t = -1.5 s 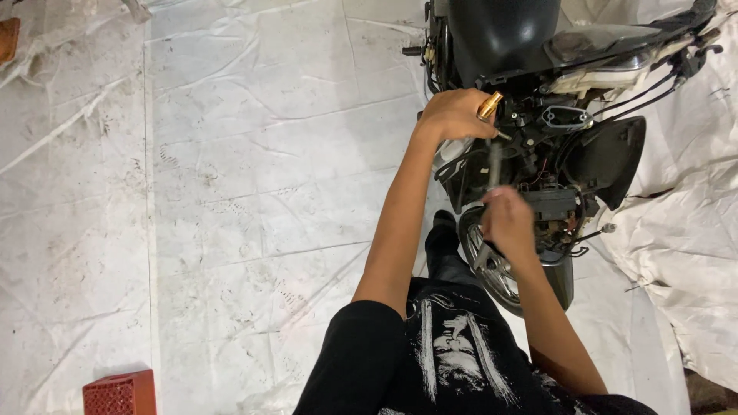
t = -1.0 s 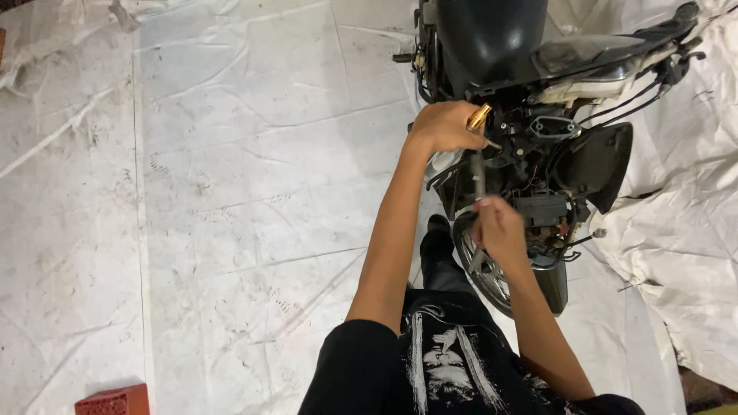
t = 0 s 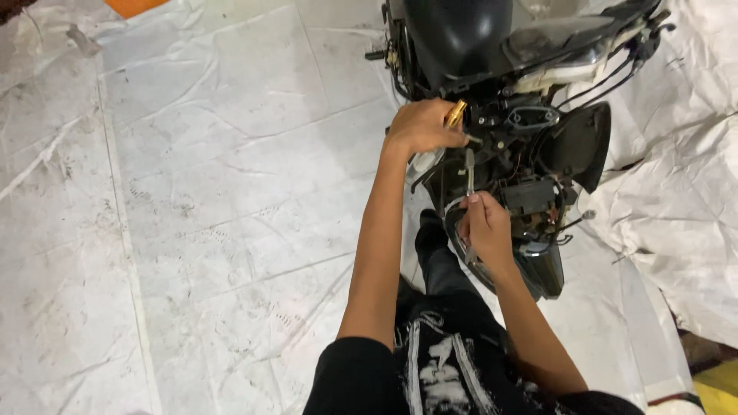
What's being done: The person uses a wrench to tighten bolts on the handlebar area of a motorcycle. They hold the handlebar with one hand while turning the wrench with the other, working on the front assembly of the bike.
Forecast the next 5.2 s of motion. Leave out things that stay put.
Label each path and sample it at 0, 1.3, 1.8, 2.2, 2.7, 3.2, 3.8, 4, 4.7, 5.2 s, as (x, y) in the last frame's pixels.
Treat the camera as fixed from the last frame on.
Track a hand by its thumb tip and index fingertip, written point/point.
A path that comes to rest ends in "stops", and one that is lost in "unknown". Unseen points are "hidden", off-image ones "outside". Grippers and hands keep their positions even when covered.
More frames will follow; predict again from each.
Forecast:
slim grey hand tool: (470, 189) (470, 167) (450, 183) (461, 194) (479, 181) (446, 183) (445, 192) (486, 176) (462, 182) (495, 177)
clear spray bottle with gold top: (438, 138) (443, 122) (439, 120) (438, 128) (436, 134) (433, 129) (430, 134) (429, 135) (434, 135) (435, 136)
left hand: (463, 144)/(453, 138) (465, 129)/(455, 124) (470, 126)/(453, 126) (464, 126)/(453, 127) (461, 135)/(447, 135) (448, 132)/(439, 129) (448, 131)/(442, 130) stops
right hand: (474, 198)/(456, 210) (474, 178)/(463, 193) (463, 191)/(456, 205) (474, 198)/(470, 213) (473, 195)/(464, 207) (457, 196)/(449, 206) (457, 206)/(446, 212) (483, 197)/(468, 201) (471, 197)/(460, 210) (496, 197)/(477, 201)

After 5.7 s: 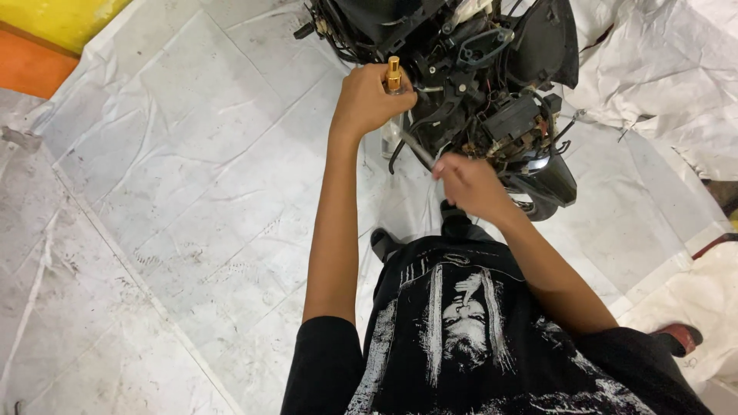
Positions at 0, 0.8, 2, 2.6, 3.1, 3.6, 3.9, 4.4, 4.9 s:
slim grey hand tool: (428, 160) (435, 147) (480, 114) (481, 107) (479, 115) (470, 135) (469, 127) (480, 103) (465, 120)
left hand: (410, 101)/(405, 99) (418, 111)/(403, 102) (403, 98)/(397, 98) (403, 84)/(400, 85) (408, 94)/(396, 89) (412, 91)/(397, 87) (418, 92)/(404, 89) (415, 88)/(399, 84) (410, 88)/(397, 84)
right hand: (447, 169)/(438, 178) (448, 167)/(439, 173) (489, 135)/(481, 145) (497, 124)/(490, 128) (491, 124)/(490, 140) (487, 141)/(487, 151) (487, 132)/(484, 143) (489, 117)/(488, 124) (479, 126)/(478, 134)

